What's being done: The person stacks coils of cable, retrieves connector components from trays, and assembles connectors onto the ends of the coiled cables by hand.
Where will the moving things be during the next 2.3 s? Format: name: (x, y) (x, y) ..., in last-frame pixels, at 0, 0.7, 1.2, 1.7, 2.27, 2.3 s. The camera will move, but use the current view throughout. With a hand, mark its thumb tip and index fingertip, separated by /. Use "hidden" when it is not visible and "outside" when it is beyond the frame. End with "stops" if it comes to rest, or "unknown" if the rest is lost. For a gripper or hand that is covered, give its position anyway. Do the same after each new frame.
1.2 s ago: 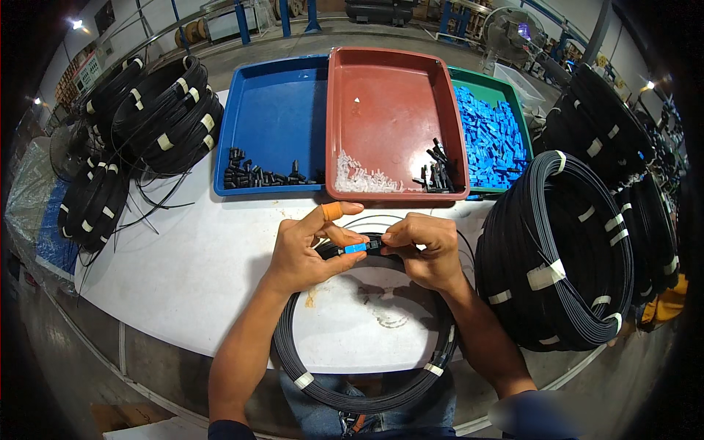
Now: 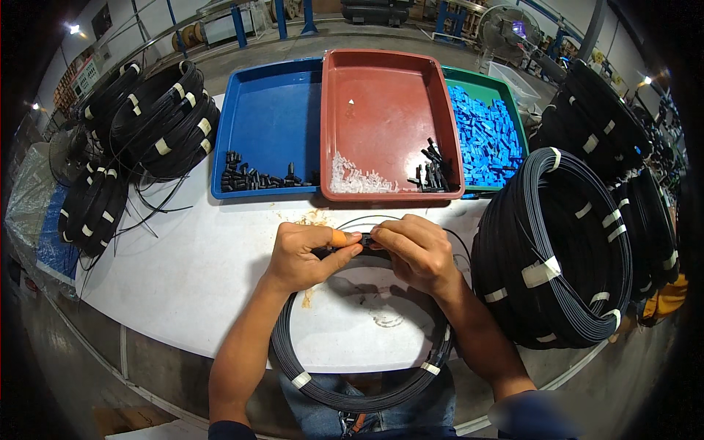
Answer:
left hand: (356, 249)/(353, 239) (358, 258)/(359, 248) (357, 261)/(357, 254) (357, 263)/(359, 255) (356, 258)/(353, 251) (356, 259)/(354, 251)
right hand: (386, 246)/(377, 233) (379, 250)/(374, 238) (374, 250)/(371, 241) (371, 259)/(367, 246) (376, 259)/(371, 245) (377, 256)/(373, 243)

